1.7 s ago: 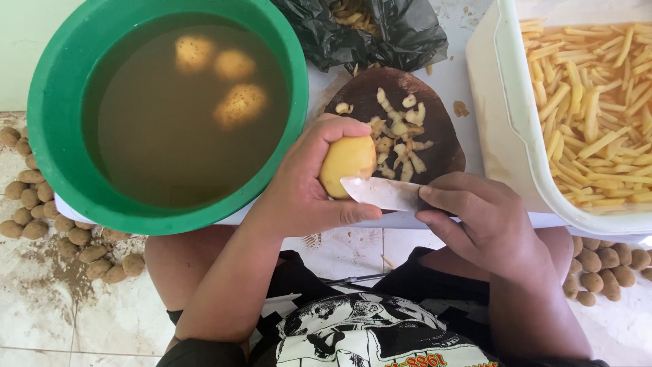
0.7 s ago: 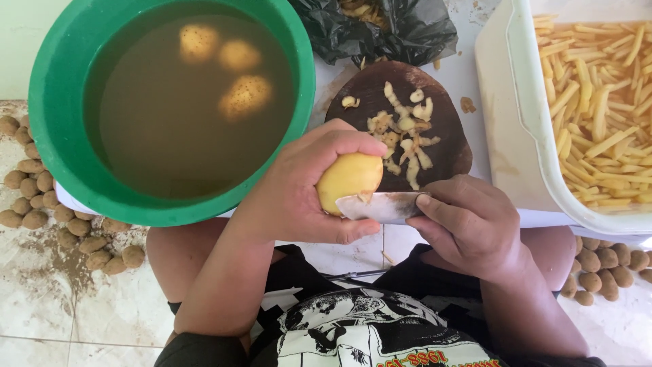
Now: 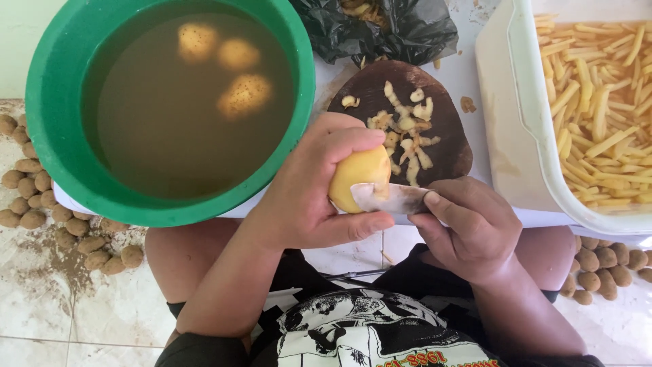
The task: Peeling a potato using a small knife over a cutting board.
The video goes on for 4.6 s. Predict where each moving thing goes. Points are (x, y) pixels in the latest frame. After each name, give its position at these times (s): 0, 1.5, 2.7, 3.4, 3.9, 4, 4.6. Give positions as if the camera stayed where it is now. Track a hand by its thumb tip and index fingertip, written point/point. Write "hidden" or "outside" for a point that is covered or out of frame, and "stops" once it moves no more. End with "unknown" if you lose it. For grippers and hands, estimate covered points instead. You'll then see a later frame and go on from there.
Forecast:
yellow partly peeled potato: (360, 177) (381, 182) (400, 202) (371, 177) (383, 161) (380, 159) (411, 165)
small knife with black handle: (404, 200) (392, 217) (430, 178) (416, 133) (429, 124) (429, 126) (405, 189)
left hand: (391, 219)/(379, 140) (390, 228)/(394, 153) (408, 215)/(414, 177) (383, 192)/(380, 144) (396, 179)/(399, 127) (396, 180)/(395, 124) (412, 185)/(415, 149)
right hand: (411, 210)/(434, 200) (399, 226)/(420, 188) (431, 209)/(432, 173) (434, 185)/(439, 137) (449, 182)/(440, 137) (447, 183)/(445, 134) (410, 213)/(420, 170)

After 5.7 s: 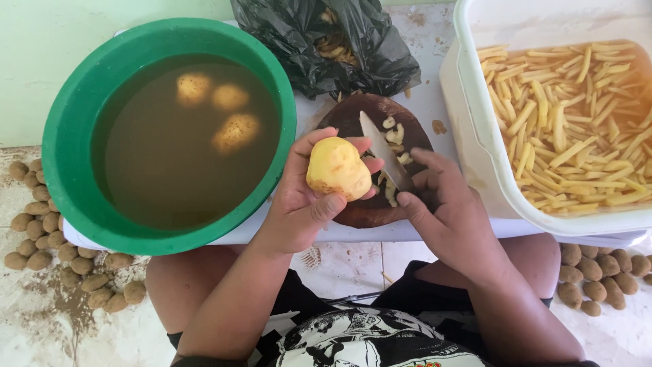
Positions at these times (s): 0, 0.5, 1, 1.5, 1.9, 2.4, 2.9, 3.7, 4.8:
yellow partly peeled potato: (338, 169) (328, 160) (312, 156) (333, 176) (368, 207) (367, 205) (365, 204) (337, 172) (322, 158)
small knife with black handle: (391, 164) (402, 155) (392, 180) (389, 190) (411, 197) (406, 198) (401, 201) (402, 178) (400, 156)
left hand: (344, 201)/(331, 132) (310, 171)/(315, 114) (333, 184)/(289, 146) (358, 207)/(321, 167) (374, 242)/(361, 169) (376, 239)/(365, 177) (371, 237)/(364, 179) (356, 189)/(335, 152) (304, 157)/(302, 121)
right hand: (406, 201)/(418, 154) (412, 194)/(421, 146) (410, 202)/(397, 193) (406, 221)/(398, 213) (384, 242)/(414, 212) (380, 236)/(413, 217) (377, 235)/(409, 215) (384, 188)/(425, 197) (412, 194)/(422, 148)

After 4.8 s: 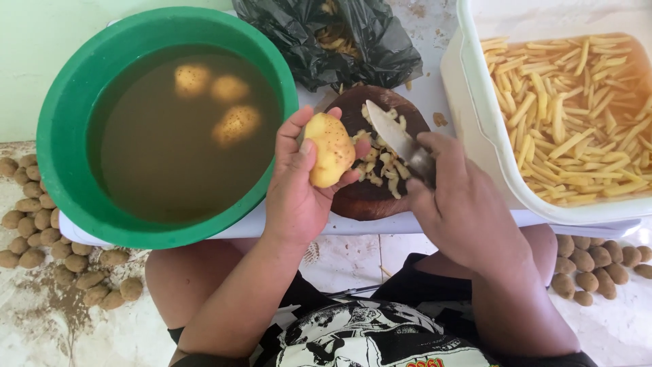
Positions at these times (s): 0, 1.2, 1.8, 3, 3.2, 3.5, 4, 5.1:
yellow partly peeled potato: (328, 149) (302, 143) (298, 157) (326, 165) (337, 164) (354, 193) (337, 155) (320, 147)
small knife with black handle: (405, 147) (368, 186) (355, 193) (352, 184) (364, 181) (366, 186) (402, 127) (379, 188)
left hand: (310, 147)/(308, 111) (333, 195)/(275, 108) (325, 197)/(276, 138) (348, 202)/(331, 140) (359, 202)/(326, 130) (374, 223)/(353, 156) (348, 180)/(327, 124) (343, 202)/(305, 102)
right hand: (418, 185)/(429, 139) (386, 207)/(380, 173) (372, 209)/(365, 182) (366, 208)/(366, 180) (370, 205)/(382, 167) (375, 209)/(384, 174) (418, 174)/(401, 147) (410, 210)/(404, 188)

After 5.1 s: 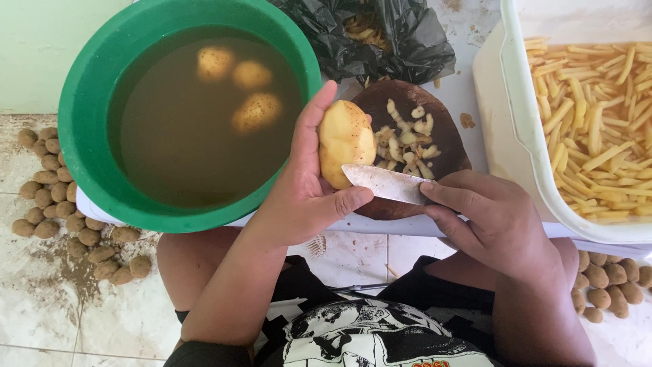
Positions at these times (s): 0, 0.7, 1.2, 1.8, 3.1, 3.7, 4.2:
yellow partly peeled potato: (346, 142) (339, 156) (333, 154) (338, 159) (364, 138) (384, 154) (382, 181)
small knife with black handle: (399, 187) (394, 185) (387, 181) (385, 178) (415, 147) (397, 176) (404, 185)
left hand: (367, 199)/(333, 93) (364, 194)/(348, 120) (365, 181)/(330, 122) (376, 228)/(330, 119) (373, 164)/(365, 103) (391, 191)/(389, 129) (394, 202)/(399, 151)
right hand: (431, 211)/(426, 188) (417, 205)/(420, 187) (399, 200)/(410, 186) (397, 201)/(409, 184) (434, 185)/(436, 155) (414, 198)/(424, 172) (410, 209)/(424, 172)

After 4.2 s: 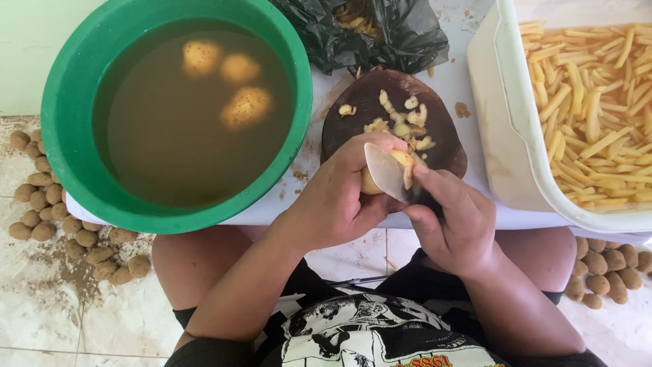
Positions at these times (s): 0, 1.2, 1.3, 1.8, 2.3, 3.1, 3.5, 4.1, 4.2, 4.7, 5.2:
yellow partly peeled potato: (375, 178) (346, 141) (345, 141) (338, 147) (354, 153) (359, 173) (360, 177) (359, 183) (359, 188) (360, 189) (366, 183)
small knife with black handle: (397, 180) (412, 129) (411, 135) (373, 189) (373, 188) (366, 217) (367, 219) (366, 224) (365, 230) (365, 231) (370, 215)
left hand: (388, 199)/(390, 147) (330, 142)/(341, 109) (324, 135)/(341, 109) (308, 140)/(321, 115) (345, 163)/(337, 127) (343, 162)/(351, 139) (345, 168)/(355, 143) (347, 183)/(355, 154) (347, 186)/(355, 157) (348, 185)/(358, 158) (358, 186)/(364, 160)
right hand: (405, 206)/(419, 167) (429, 175)/(441, 132) (427, 177)/(441, 138) (392, 210)/(400, 174) (388, 208)/(399, 173) (381, 233)/(386, 187) (387, 240)/(399, 190) (385, 241)/(390, 199) (385, 245)/(386, 204) (388, 249)/(390, 197) (388, 235)/(403, 192)

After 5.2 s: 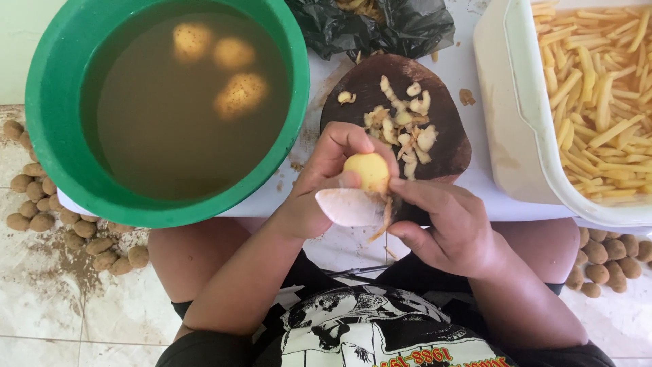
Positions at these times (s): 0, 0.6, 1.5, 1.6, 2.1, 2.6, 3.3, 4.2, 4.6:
yellow partly peeled potato: (366, 175) (369, 177) (344, 135) (340, 134) (331, 139) (346, 146) (384, 185) (347, 145) (360, 145)
small knife with black handle: (370, 208) (383, 156) (435, 108) (399, 142) (383, 183) (381, 182) (385, 186) (395, 162) (390, 169)
left hand: (357, 178)/(364, 151) (346, 151)/(372, 136) (327, 132)/(329, 90) (329, 130)/(325, 89) (305, 125)/(319, 91) (323, 137)/(340, 102) (375, 183)/(396, 149) (327, 133)/(345, 98) (339, 141)/(361, 109)
right hand: (388, 228)/(404, 184) (403, 200)/(407, 159) (443, 161)/(464, 123) (426, 181)/(429, 153) (412, 205)/(412, 178) (403, 202)/(408, 178) (396, 205)/(420, 165) (422, 187)/(425, 163) (409, 188)/(419, 165)

